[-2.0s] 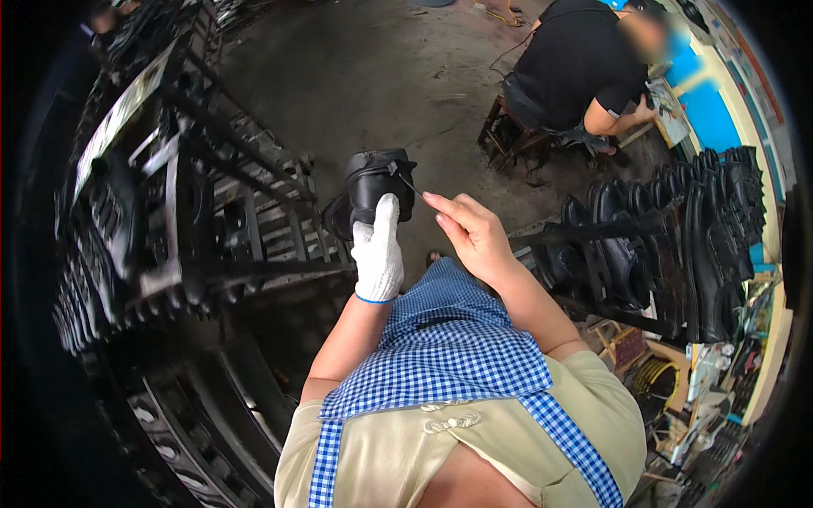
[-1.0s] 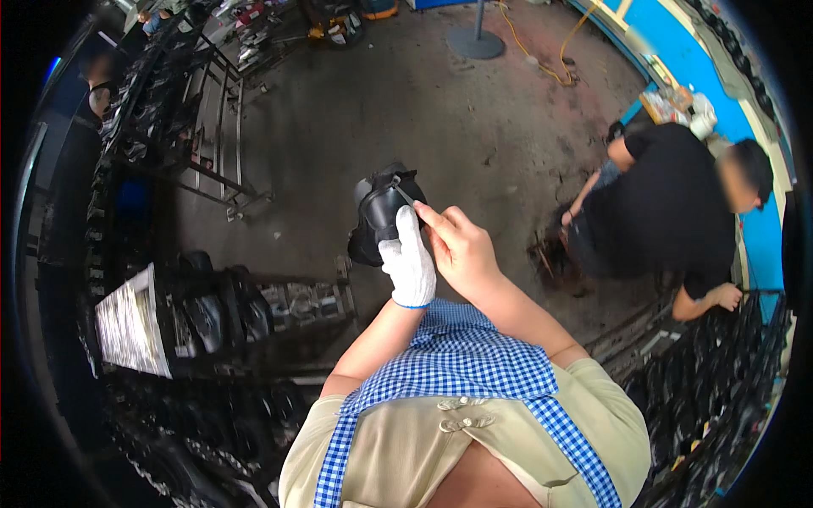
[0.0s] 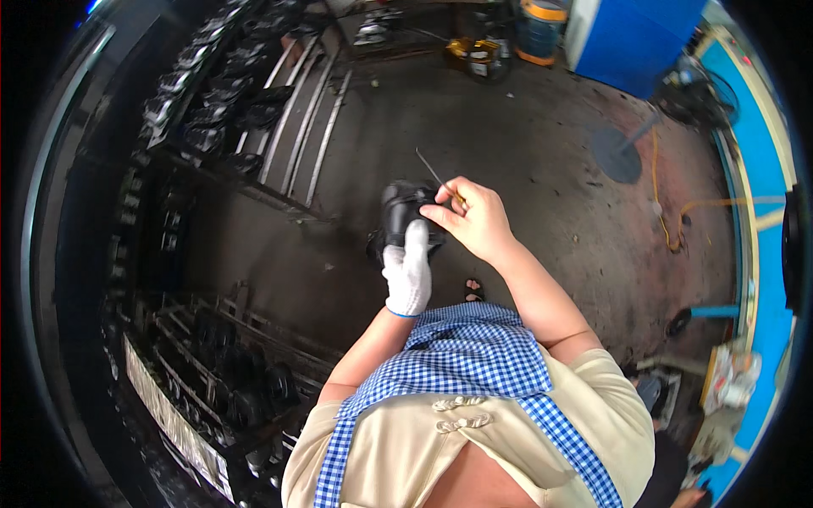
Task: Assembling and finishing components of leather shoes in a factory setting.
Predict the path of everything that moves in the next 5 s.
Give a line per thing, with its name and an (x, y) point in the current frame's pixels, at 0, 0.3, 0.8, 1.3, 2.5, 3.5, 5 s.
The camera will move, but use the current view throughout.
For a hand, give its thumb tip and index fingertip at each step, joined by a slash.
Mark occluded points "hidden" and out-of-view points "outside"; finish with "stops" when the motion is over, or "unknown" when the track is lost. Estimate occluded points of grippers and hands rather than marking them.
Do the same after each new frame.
black leather shoe: (404, 221) (373, 194) (329, 163) (309, 131) (274, 82) stops
thin metal tool with yellow handle: (441, 182) (415, 149) (364, 142) hidden (292, 142) (256, 90) (255, 95)
left hand: (417, 226)/(417, 215) (417, 189)/(411, 196) (368, 150)/(363, 160) (279, 143)/(287, 139) (310, 121)/(310, 126) (254, 104)/(243, 87) (252, 106)/(242, 88)
right hand: (430, 207)/(443, 197) (417, 171)/(426, 173) (377, 150)/(379, 150) (360, 147)/(360, 136) (292, 149)/(293, 152) (258, 96)/(261, 93) (259, 98)/(259, 94)

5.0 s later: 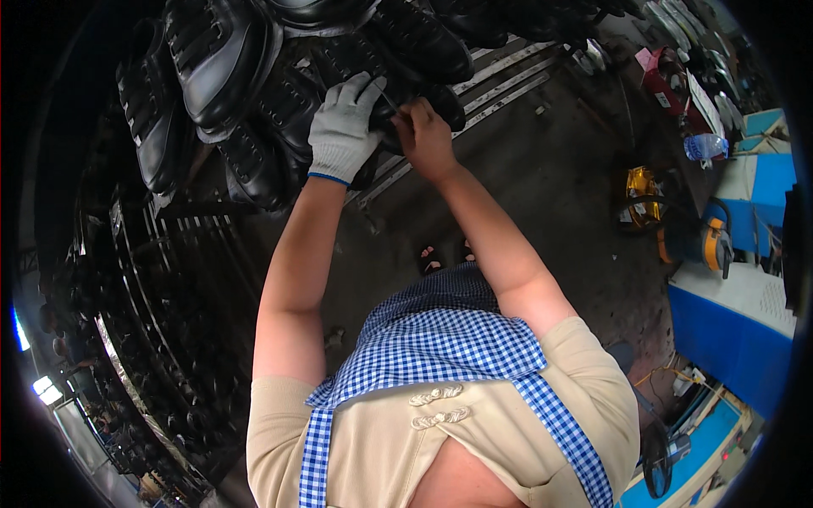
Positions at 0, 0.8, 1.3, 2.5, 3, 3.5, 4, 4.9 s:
thin metal tool with yellow handle: (393, 105) (390, 111) (402, 120) (382, 140) (477, 122) (451, 67) (462, 63) outside
right hand: (395, 120)/(401, 112) (397, 122)/(404, 115) (394, 126)/(402, 120) (385, 149)/(389, 141) (471, 128)/(475, 126) (454, 81)/(460, 77) (447, 87)/(459, 82) (570, 1)/outside

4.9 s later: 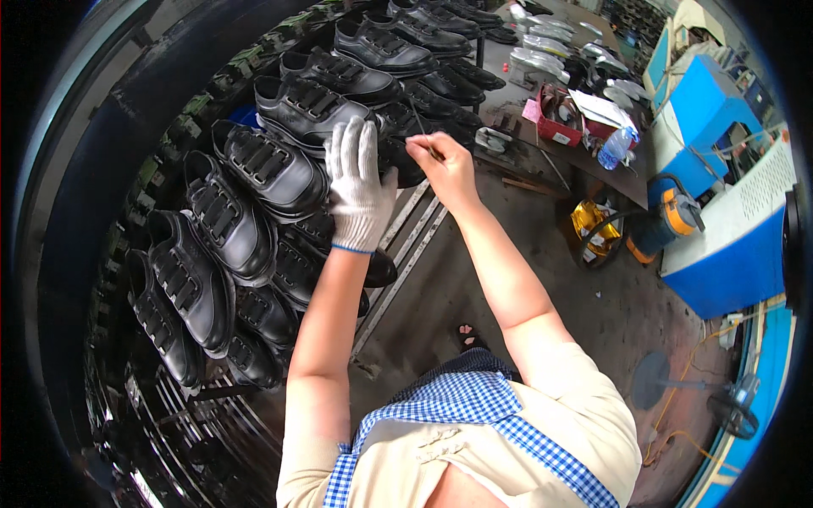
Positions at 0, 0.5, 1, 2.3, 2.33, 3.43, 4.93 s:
thin metal tool with yellow handle: (424, 135) (373, 129) (348, 132) (385, 91) (384, 90) (375, 90) (397, 216)
left hand: (389, 172)/(371, 127) (364, 148)/(351, 116) (364, 139)/(347, 114) (373, 116)/(367, 86) (372, 117)/(367, 87) (370, 116)/(364, 90) (422, 288)/(405, 283)
right hand: (411, 150)/(411, 144) (376, 136)/(380, 127) (363, 139)/(373, 132) (390, 100)/(396, 98) (389, 101)/(395, 98) (386, 102)/(393, 98) (399, 222)/(399, 215)

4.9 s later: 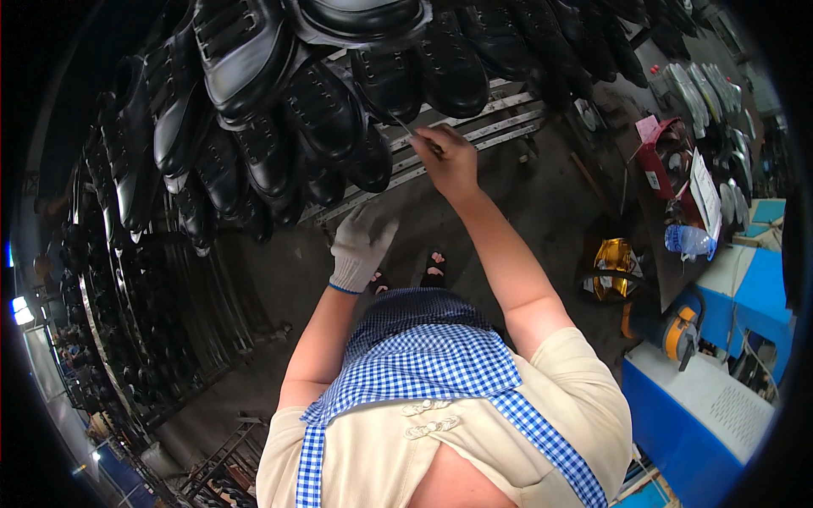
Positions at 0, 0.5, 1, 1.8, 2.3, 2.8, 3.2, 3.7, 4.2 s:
thin metal tool with yellow handle: (417, 135) (403, 104) (439, 138) (463, 99) (467, 103) (518, 84) (506, 62) (525, 81) (538, 89)
left hand: (394, 227)/(382, 209) (378, 158)/(373, 123) (382, 131)/(379, 89) (443, 113)/(462, 75) (442, 115)/(460, 76) (487, 95)/(497, 56) (487, 85)/(496, 55) (490, 84)/(500, 55) (484, 80)/(494, 53)
right hand: (414, 142)/(420, 134) (404, 120)/(414, 117) (429, 144)/(435, 140) (463, 117)/(471, 112) (465, 123)/(475, 116) (510, 85)/(517, 82) (505, 81)/(512, 79) (509, 88)/(520, 90) (548, 105)/(545, 89)

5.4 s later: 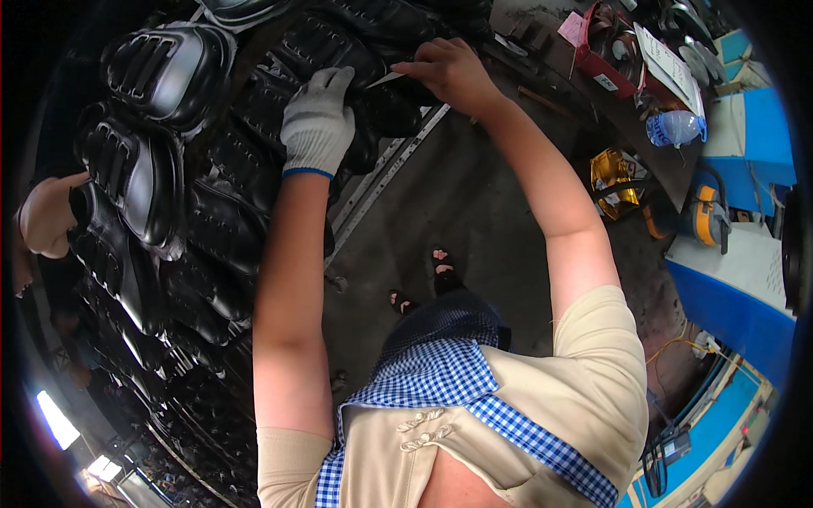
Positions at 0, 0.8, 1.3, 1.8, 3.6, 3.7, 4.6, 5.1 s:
thin metal tool with yellow handle: (394, 76) (453, 171) (453, 213) (452, 159) hidden hidden hidden hidden
wheeled metal rack full of black shoes: (305, 76) (305, 76) (273, 230) (324, 253) (359, 400) (359, 402) (308, 497) (312, 491)
left hand: (343, 104)/(346, 69) (262, 412)/(244, 417) (223, 397)/(217, 392) (329, 481)/(327, 477) outside outside outside outside
right hand: (418, 75)/(397, 68) (438, 179)/(430, 185) (442, 206)/(433, 215) (443, 132)/(429, 138) (460, 377)/(453, 354) (458, 381)/(451, 357) (407, 451)/(414, 434) (368, 451)/(378, 438)

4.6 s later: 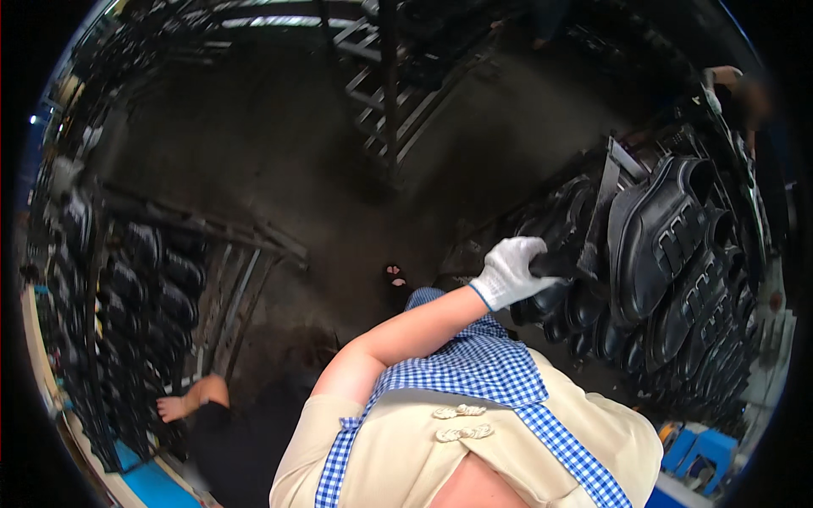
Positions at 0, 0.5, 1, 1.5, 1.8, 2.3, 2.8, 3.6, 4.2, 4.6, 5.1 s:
thin metal tool with yellow handle: hidden hidden hidden (502, 330) (489, 316) (425, 362) (404, 340) (384, 314) (250, 307) (243, 296) hidden
wheeled metal rack full of black shoes: (629, 286) (595, 281) (595, 281) (559, 307) (551, 305) (506, 297) (480, 293) (515, 281) (370, 261) (366, 248) (412, 251)
slatted metal rack partly filled with shoes: (406, 63) (406, 63) (398, 41) (411, 36) (410, 32) (401, 22) (396, 1) stops
left hand: (553, 280)/(540, 257) (346, 31)/(314, 16) (314, 12)/(322, 25) (334, 4)/(335, 20) (336, 2)/(335, 18) (333, 14)/(333, 21) (331, 42)/(382, 34) (519, 167)/(527, 202) (353, 138)/(364, 170) (331, 131)/(353, 139) (291, 150)/(331, 145)
right hand: (609, 351)/(610, 348) (580, 321)/(576, 323) (491, 389)/(486, 388) (527, 362)/(536, 340) (527, 356)/(533, 337) (443, 342)/(462, 336) (416, 321)/(424, 306) (394, 297)/(398, 282) (258, 291)/(281, 293) (247, 279)/(272, 277) (171, 225)/(180, 215)

